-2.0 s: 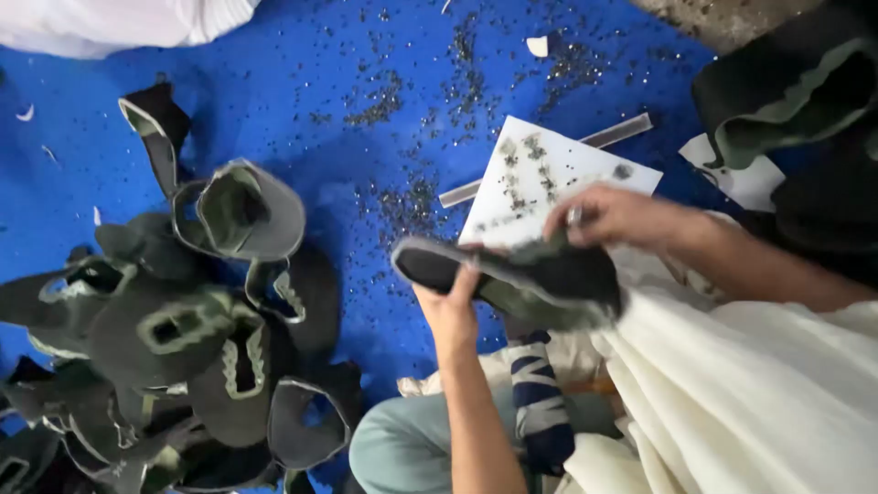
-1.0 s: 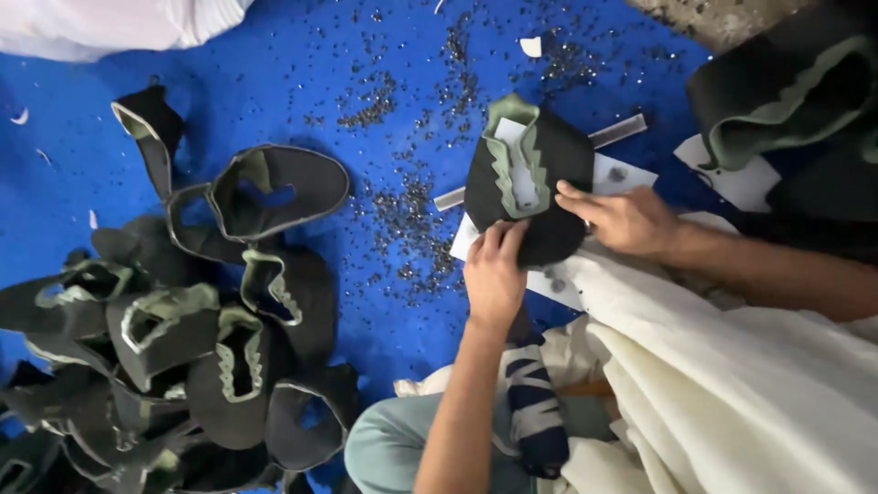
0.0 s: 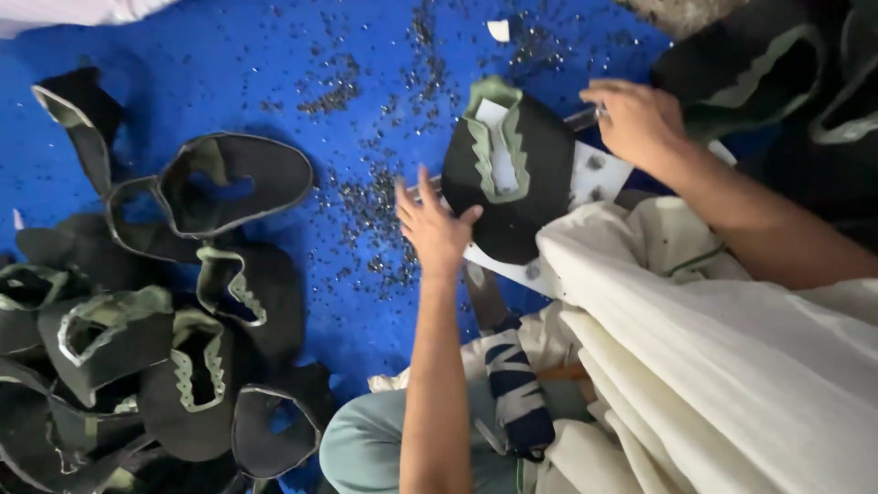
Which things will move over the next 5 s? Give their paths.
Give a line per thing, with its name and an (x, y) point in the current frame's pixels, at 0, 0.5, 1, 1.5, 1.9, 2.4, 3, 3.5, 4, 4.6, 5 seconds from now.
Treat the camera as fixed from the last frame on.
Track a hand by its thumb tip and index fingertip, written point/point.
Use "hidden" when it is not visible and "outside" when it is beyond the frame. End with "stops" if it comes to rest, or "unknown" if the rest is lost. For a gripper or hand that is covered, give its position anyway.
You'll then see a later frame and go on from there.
small metal hole punch: (599, 110) (617, 87) (516, 152) (510, 177) (534, 120) (522, 166) (510, 124) (512, 87) (524, 77) (529, 72) (480, 148)
flat metal bar with cloth-wrapped handle: (508, 364) (508, 364) (509, 343) (394, 380) (470, 285) (501, 285) (446, 398) (370, 369) (452, 254) (473, 270) (462, 471)
left hand: (476, 211)/(428, 178) (481, 241)/(429, 213) (536, 352)/(482, 304) (516, 339)/(412, 288) (518, 314)/(490, 304) (531, 275)/(502, 262) (504, 319)/(435, 314) (496, 320)/(454, 330) (509, 283)/(476, 279) (511, 284)/(478, 277) (492, 490)/outside
right hand: (602, 120)/(587, 104) (604, 82)/(595, 80) (510, 154)/(502, 159) (510, 180)/(488, 175) (527, 121)/(518, 126) (525, 164)/(506, 158) (506, 135)/(494, 133) (504, 81)/(500, 88) (517, 76)/(510, 82) (523, 64)/(515, 77) (472, 146)/(469, 155)

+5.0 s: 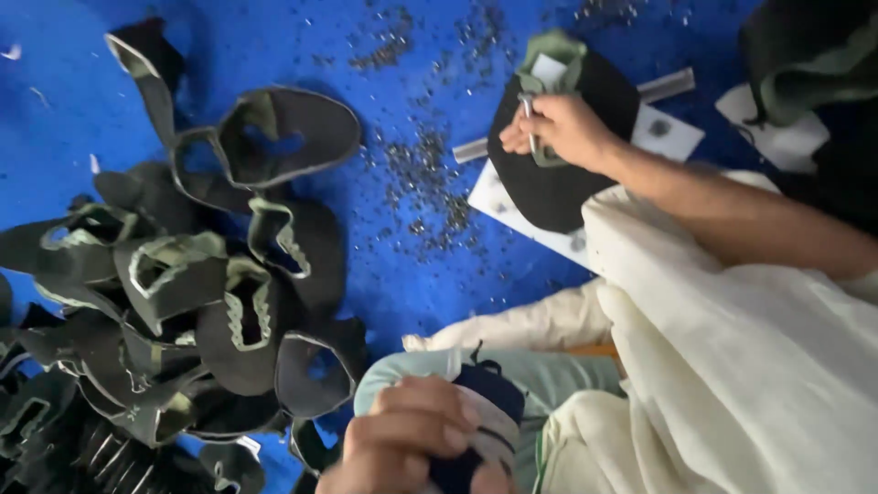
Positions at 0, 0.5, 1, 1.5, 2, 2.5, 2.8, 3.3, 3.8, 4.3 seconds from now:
black shoe upper with green trim: (560, 137) (560, 137) (560, 137) (560, 137) (560, 137) (560, 137) (560, 137) (570, 132) (352, 217) (91, 319)
black shoe upper with green trim: hidden hidden hidden hidden hidden hidden hidden outside outside (512, 216)
small metal hole punch: (530, 123) (530, 121) (528, 121) (525, 121) (522, 121) (530, 66) (590, 53) (633, 74) (598, 139) (550, 227)
flat metal bar with cloth-wrapped handle: (473, 432) (492, 273) (512, 230) (512, 228) (498, 227) (431, 360) (498, 276) (531, 326) stops
left hand: (501, 455)/(414, 458) (536, 302)/(502, 299) (541, 270)/(511, 257) (534, 258)/(507, 254) (529, 231)/(502, 222) (502, 257)/(459, 266) (532, 309)/(489, 301) (509, 180)/(467, 166) (402, 244)/(415, 227) (480, 236)/(486, 219)
right hand: (521, 122)/(517, 131) (525, 120)/(520, 129) (534, 131)/(523, 130) (524, 132)/(515, 128) (529, 112)/(520, 109) (530, 77)/(524, 79) (585, 47)/(573, 62) (633, 70)/(624, 57) outside (548, 247)/(539, 232)

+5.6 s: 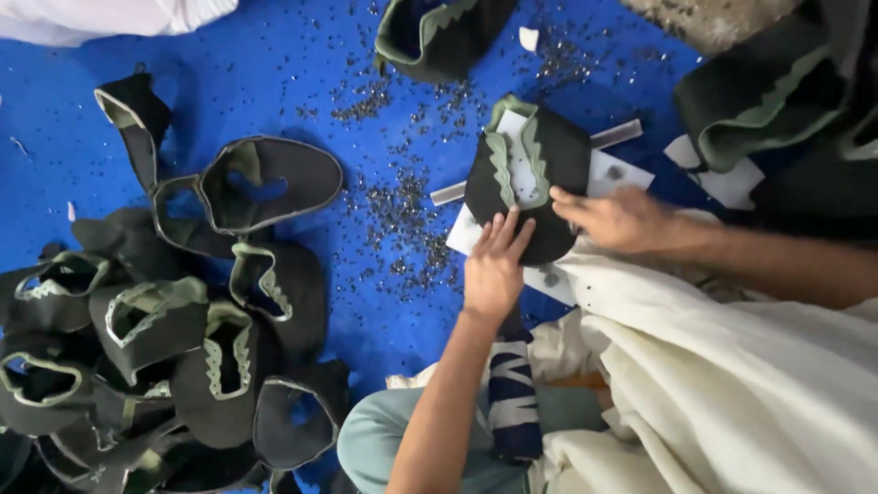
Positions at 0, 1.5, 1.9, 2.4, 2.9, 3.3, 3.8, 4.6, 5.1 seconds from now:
small metal hole punch: hidden hidden (529, 157) (522, 159) (516, 161) (521, 119) (527, 102) (496, 172) (495, 154)
flat metal bar with cloth-wrapped handle: (510, 377) (526, 280) (422, 335) (518, 269) (473, 334) (380, 377) (424, 270) (372, 455) (453, 307)
left hand: (511, 254)/(530, 219) (545, 320)/(515, 308) (503, 350)/(461, 342) (547, 301)/(511, 289) (527, 299)/(500, 288) (489, 320)/(425, 316) (508, 300)/(461, 300) (487, 375)/(433, 369) (503, 333)/(469, 333)
right hand: (587, 218)/(556, 207) (541, 209)/(511, 197) (522, 154)/(514, 162) (543, 186)/(536, 185) (514, 170)/(502, 165) (515, 117)/(508, 126) (519, 94)/(515, 103) (489, 179)/(483, 182) (489, 150)/(483, 157)

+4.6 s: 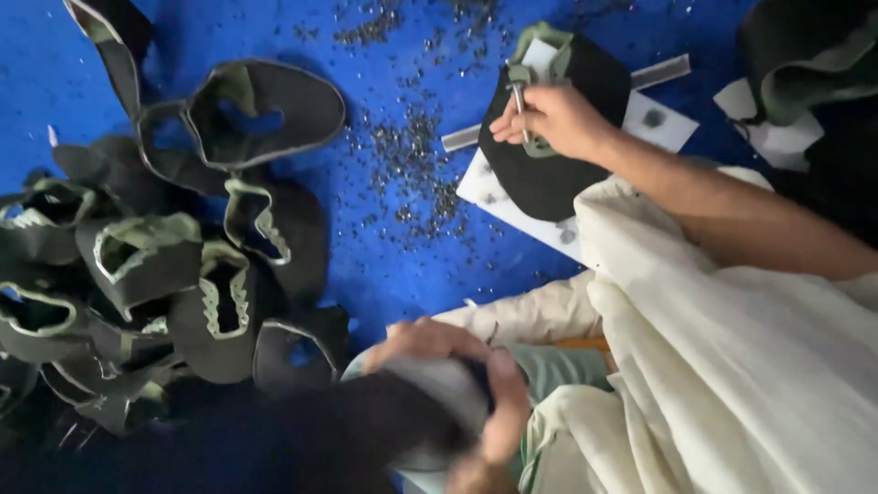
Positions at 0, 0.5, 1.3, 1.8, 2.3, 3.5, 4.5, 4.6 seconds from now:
black shoe upper with green trim: outside outside outside outside outside outside (518, 10) outside
small metal hole punch: (521, 111) (524, 89) (516, 101) (516, 80) (520, 46) (717, 50) hidden hidden
flat metal bar with cloth-wrapped handle: (377, 419) (469, 262) (478, 269) (454, 316) (422, 395) (550, 338) stops
left hand: (505, 340)/(447, 330) (521, 293)/(484, 291) (518, 246)/(485, 236) (510, 239)/(469, 234) (493, 287)/(460, 294) outside (451, 51)/(436, 38) outside
right hand: (513, 119)/(506, 123) (517, 85)/(509, 93) (516, 107)/(506, 107) (518, 82)/(517, 94) (513, 58)/(509, 66) (703, 55)/(687, 56) (576, 81)/(577, 63) unknown

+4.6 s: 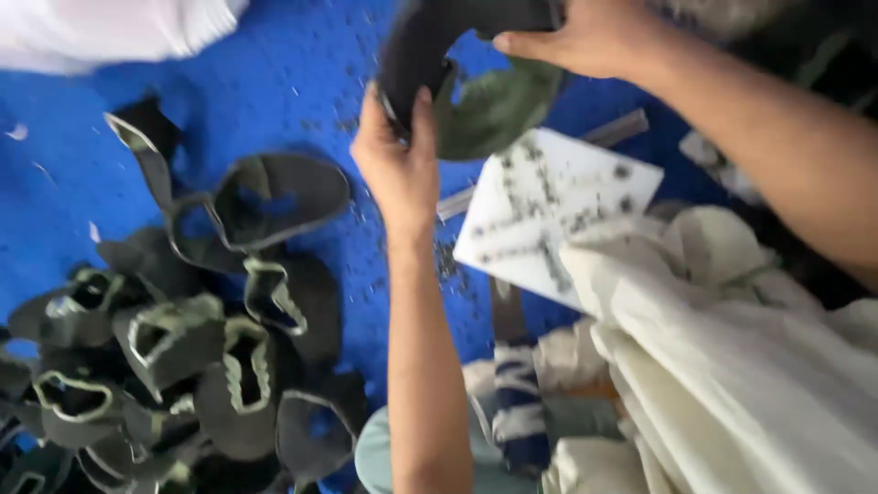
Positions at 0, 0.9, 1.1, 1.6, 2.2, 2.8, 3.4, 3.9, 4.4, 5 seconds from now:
black shoe upper with green trim: (473, 66) (541, 211) (525, 194) stops
small metal hole punch: hidden hidden (619, 116) (630, 110) (542, 170) (541, 192) (538, 169) (540, 144) (539, 132) (539, 121)
flat metal bar with cloth-wrapped handle: (516, 377) (516, 377) (516, 377) (516, 377) (498, 361) (487, 293) (423, 367) (430, 371) (405, 416) (438, 375)
left hand: (427, 99)/(420, 89) (553, 291)/(553, 261) (486, 223)/(461, 207) (500, 243)/(463, 222) (542, 369)/(489, 323) (547, 306)/(512, 287) (524, 309)/(482, 309) (527, 306)/(490, 300) (511, 311)/(476, 306) (519, 287)/(485, 290)

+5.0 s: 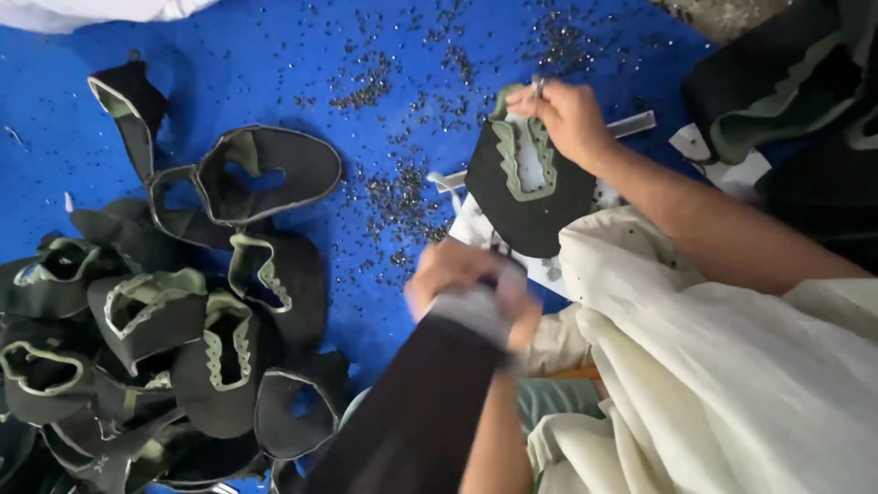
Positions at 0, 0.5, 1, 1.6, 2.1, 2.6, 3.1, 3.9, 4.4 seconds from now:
black shoe upper with green trim: (530, 174) (530, 174) (530, 174) (530, 174) (530, 174) (530, 174) (530, 174) (554, 154) hidden
small metal hole punch: (536, 91) (500, 144) (503, 158) (521, 133) (512, 128) (502, 122) (492, 115) (618, 102) (741, 29)
flat metal bar with cloth-wrapped handle: (446, 350) (420, 285) (485, 255) (489, 247) (489, 237) (491, 228) (444, 271) (526, 352) (526, 352)
left hand: (516, 262)/(480, 264) (488, 305)/(454, 308) (517, 283)/(490, 282) (523, 273)/(492, 268) (518, 265)/(491, 260) (518, 256)/(490, 242) (504, 234)/(471, 235) (501, 180)/(460, 169) (387, 274)/(391, 270)
right hand: (527, 96)/(520, 101) (497, 144)/(489, 145) (507, 170)/(496, 170) (510, 134)/(506, 134) (504, 132)/(508, 131) (505, 124)/(497, 115) (492, 120)/(486, 113) (610, 106)/(597, 90) (733, 33)/(740, 37)

